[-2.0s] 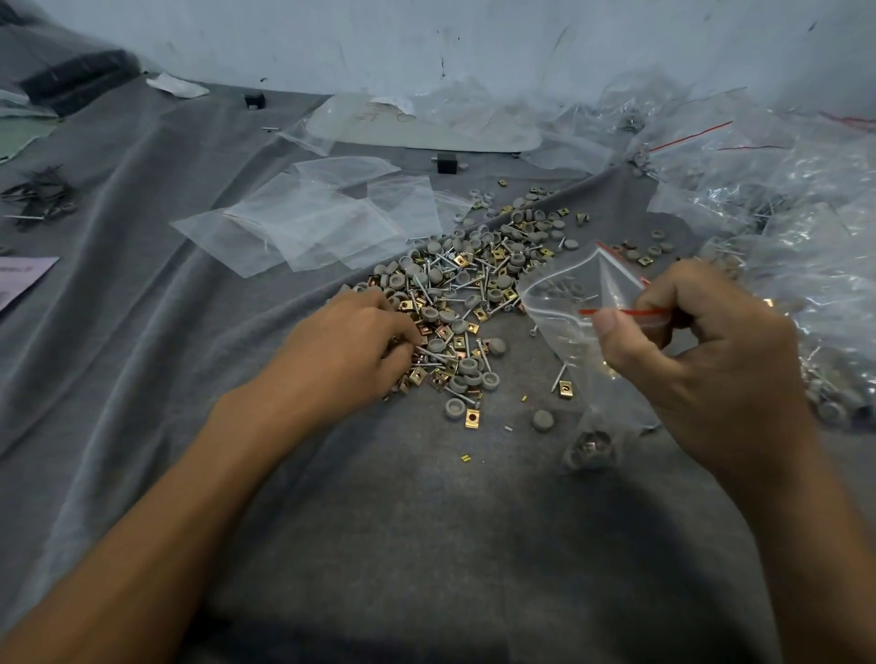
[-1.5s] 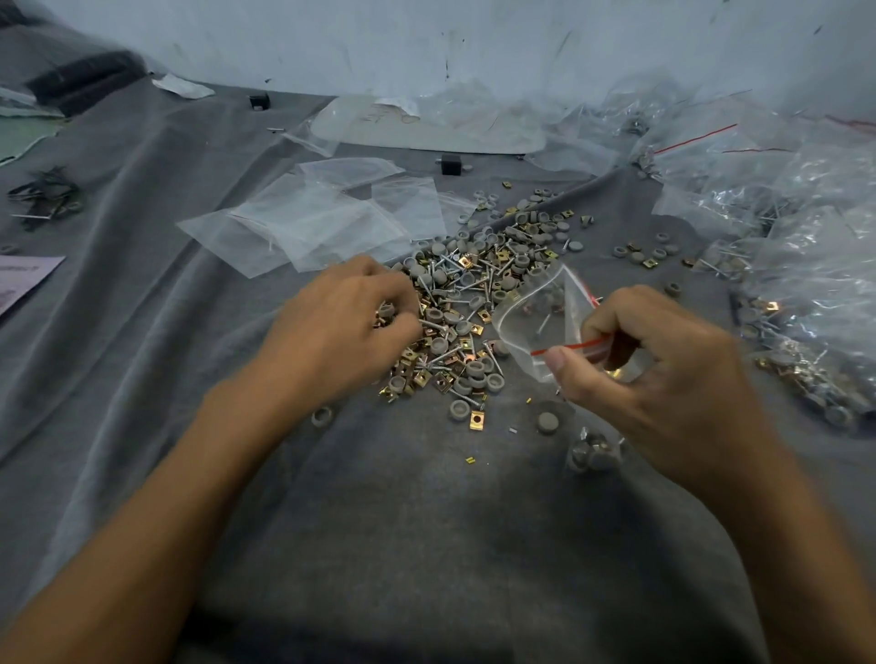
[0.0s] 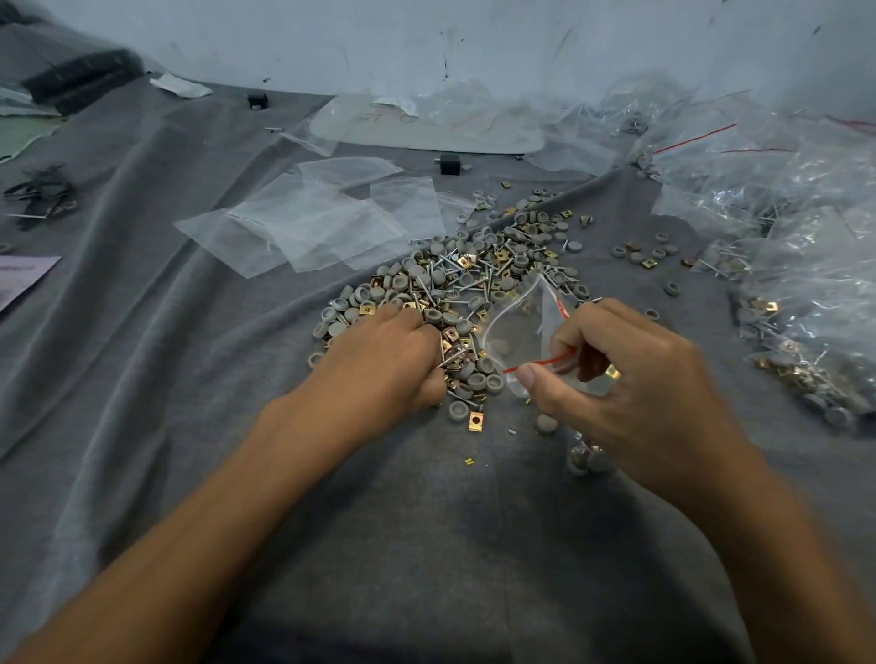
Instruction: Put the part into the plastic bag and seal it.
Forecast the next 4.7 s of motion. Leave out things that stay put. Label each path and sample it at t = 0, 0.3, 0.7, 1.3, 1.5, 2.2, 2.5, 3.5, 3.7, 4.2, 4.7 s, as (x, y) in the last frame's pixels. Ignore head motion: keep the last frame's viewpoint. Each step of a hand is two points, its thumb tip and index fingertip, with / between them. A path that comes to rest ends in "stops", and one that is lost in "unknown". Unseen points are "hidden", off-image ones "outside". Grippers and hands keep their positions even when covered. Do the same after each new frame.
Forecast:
small bunch of silver screws: hidden (434, 311) (456, 319) (496, 334) (501, 339) hidden hidden hidden hidden (499, 343) hidden
left hand: (444, 361)/(429, 355) (430, 321)/(418, 329) (467, 322)/(459, 327) (483, 342)/(479, 342) (490, 344)/(485, 342) (451, 375)/(442, 368) (442, 371)/(443, 366) (412, 289)/(416, 302) (417, 280)/(425, 296) (487, 327)/(491, 336) (459, 324)/(468, 329)
right hand: (527, 373)/(557, 372) (522, 372)/(558, 374) (517, 379)/(551, 375) (513, 380)/(548, 378) (511, 382)/(546, 381) (518, 377)/(550, 376) (517, 378)/(554, 378) (515, 381)/(550, 381) stops

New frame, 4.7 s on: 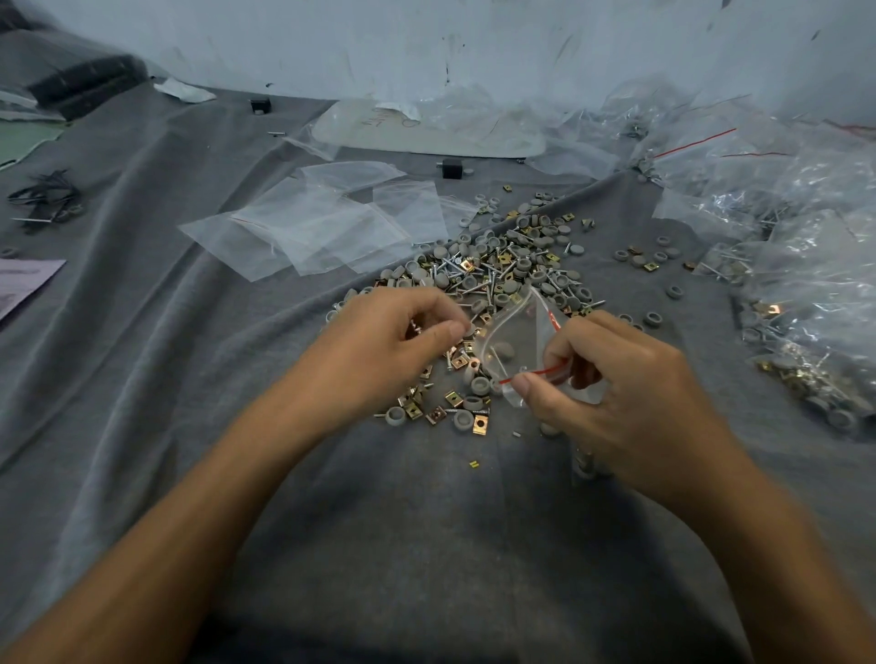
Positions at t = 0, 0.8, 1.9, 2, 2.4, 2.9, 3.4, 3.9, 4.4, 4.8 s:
clear zip bag with bold red strip: (541, 367) (537, 368) (574, 373) (624, 382) (602, 409) (551, 372) (568, 367) (572, 389) (570, 390) (566, 350)
small bunch of silver screws: hidden hidden hidden hidden (519, 468) (501, 436) (501, 431) (525, 443) (520, 442) (536, 418)
left hand: (464, 327)/(473, 332) (491, 412)/(468, 405) (455, 297)/(475, 277) (462, 293)/(483, 268) (546, 324)/(571, 305) (500, 270)/(506, 263) (520, 278)/(521, 285) (556, 302)/(561, 294) (544, 304)/(550, 296) (501, 262)/(503, 263)
right hand: (518, 383)/(551, 385) (514, 386)/(547, 386) (575, 323)/(594, 363) (705, 246)/(666, 347) (738, 223)/(686, 354) (620, 354)/(631, 355) (608, 310)/(613, 235) (583, 314)/(590, 322) (607, 327)/(617, 330) (704, 274)/(710, 283)

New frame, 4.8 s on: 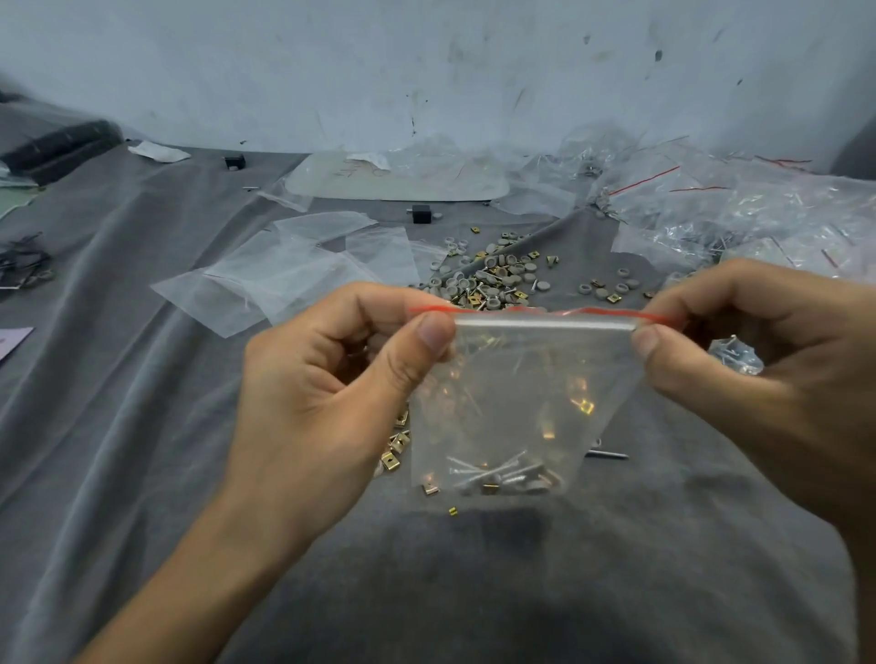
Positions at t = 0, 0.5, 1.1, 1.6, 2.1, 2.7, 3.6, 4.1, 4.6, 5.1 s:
clear zip bag with bold red strip: (517, 404) (484, 381) hidden hidden hidden hidden hidden hidden hidden hidden
clear zip bag with thin red line: (307, 281) (307, 281) (307, 281) (325, 271) (477, 345) (443, 443) (532, 361) (579, 388) (703, 364) (686, 392)
small bunch of silver screws: (493, 472) (503, 450) hidden hidden hidden hidden hidden hidden hidden hidden
right hand: (635, 325)/(642, 333) (592, 319)/(594, 338) (851, 263)/outside (575, 320)/(569, 287) (529, 325)/(532, 291) (499, 369)/(493, 325) (613, 335)/(583, 355) (639, 304)/(639, 314) (715, 294)/(724, 324) (661, 328)/(704, 351)

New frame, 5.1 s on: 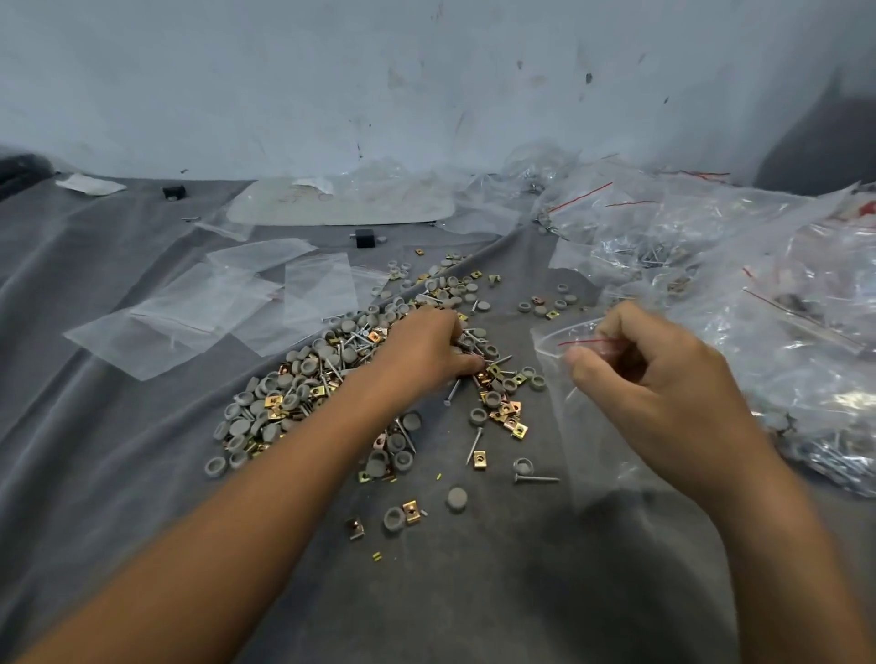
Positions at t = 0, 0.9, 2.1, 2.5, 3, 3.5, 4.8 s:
clear zip bag with thin red line: (595, 418) (466, 419) (441, 436) (439, 435) (441, 436) (452, 427) (478, 415)
round grey plastic cap: hidden hidden (312, 382) (387, 417) (414, 513) (447, 627) hidden
left hand: (483, 360)/(454, 343) (349, 385)/(344, 377) (320, 375)/(323, 370) (389, 420)/(395, 410) (425, 399)/(412, 398) (407, 387)/(418, 397) (489, 641)/(477, 576)
right hand: (569, 354)/(610, 375) (442, 452)/(458, 442) (424, 470)/(437, 460) (422, 468)/(433, 461) (416, 474)/(428, 458) (437, 461)/(452, 452) (471, 443)/(480, 438)

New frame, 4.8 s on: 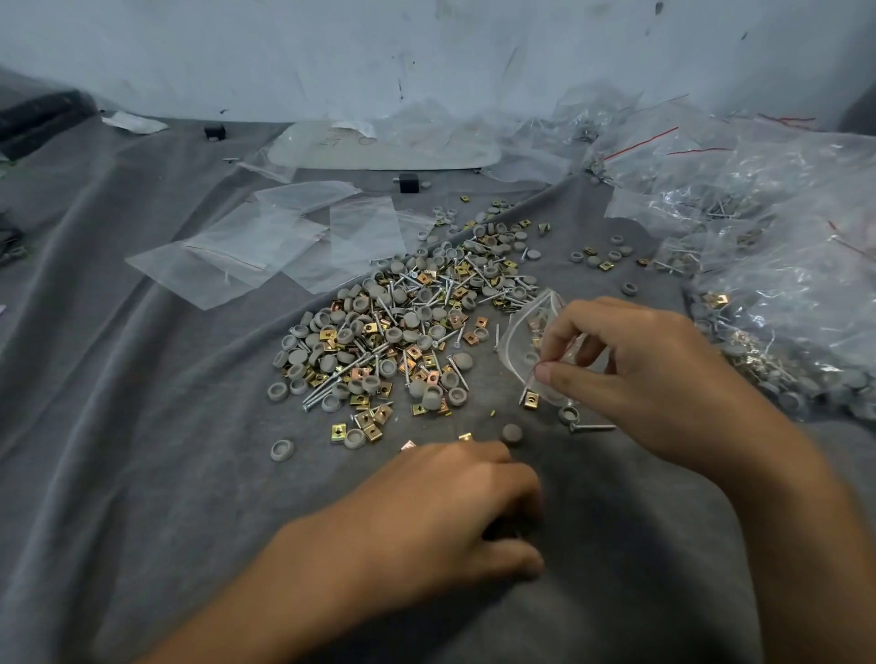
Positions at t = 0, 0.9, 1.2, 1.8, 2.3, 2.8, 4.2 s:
clear zip bag with thin red line: (545, 349) (521, 353) (501, 354) (488, 396) (466, 358) (470, 413) (508, 383)
round grey plastic cap: hidden (471, 328) (471, 349) hidden hidden hidden hidden
left hand: (549, 560)/(535, 503) (473, 338)/(464, 330) (472, 356)/(467, 342) (458, 352)/(465, 333) (390, 299)/(405, 283) (431, 346)/(438, 331) (410, 323)/(431, 296)
right hand: (536, 376)/(547, 371) (509, 372)/(513, 323) (487, 371)/(471, 317) (465, 377)/(451, 316) (538, 330)/(532, 312) (482, 386)/(422, 365) (481, 390)/(505, 382)

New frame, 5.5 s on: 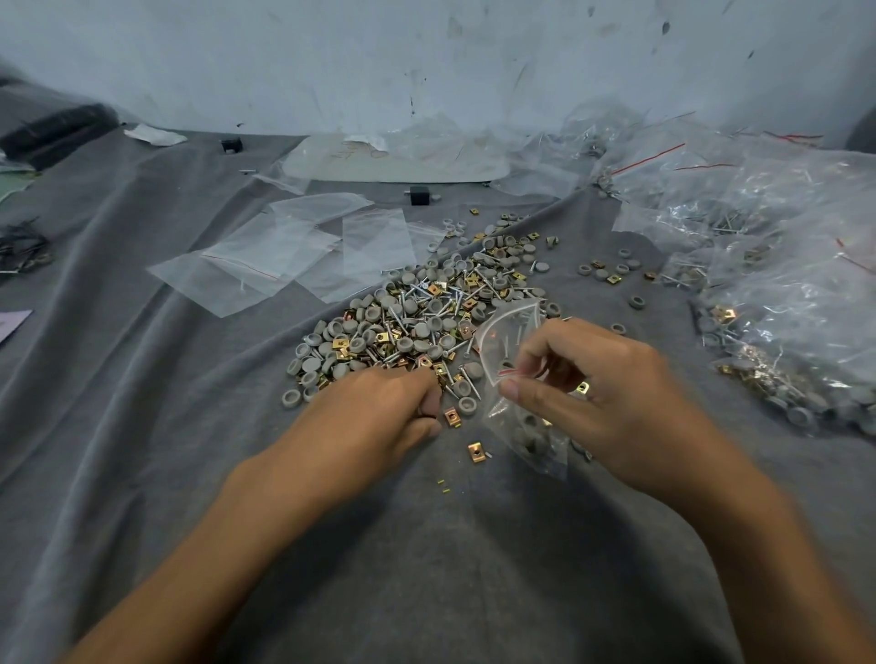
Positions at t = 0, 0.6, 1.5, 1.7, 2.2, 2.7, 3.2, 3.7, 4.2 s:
clear zip bag with thin red line: (523, 392) (517, 394) (518, 397) (515, 398) (516, 398) (517, 396) (512, 403) (509, 404) (526, 399)
small bunch of brass clips: hidden hidden (387, 431) (389, 429) (407, 416) (428, 424) (404, 366) hidden hidden
left hand: (443, 421)/(423, 415) (426, 427)/(433, 420) (418, 352)/(418, 357) (399, 447)/(382, 430) (418, 435)/(403, 408) (438, 423)/(444, 408) (434, 371)/(436, 368) (484, 360)/(485, 334) (418, 455)/(415, 437)
right hand: (503, 387)/(523, 387) (498, 397)/(516, 397) (497, 398)/(516, 396) (491, 400)/(509, 398) (493, 400)/(512, 397) (499, 398)/(518, 396) (491, 408)/(507, 405) (481, 411)/(498, 405) (504, 398)/(525, 396)

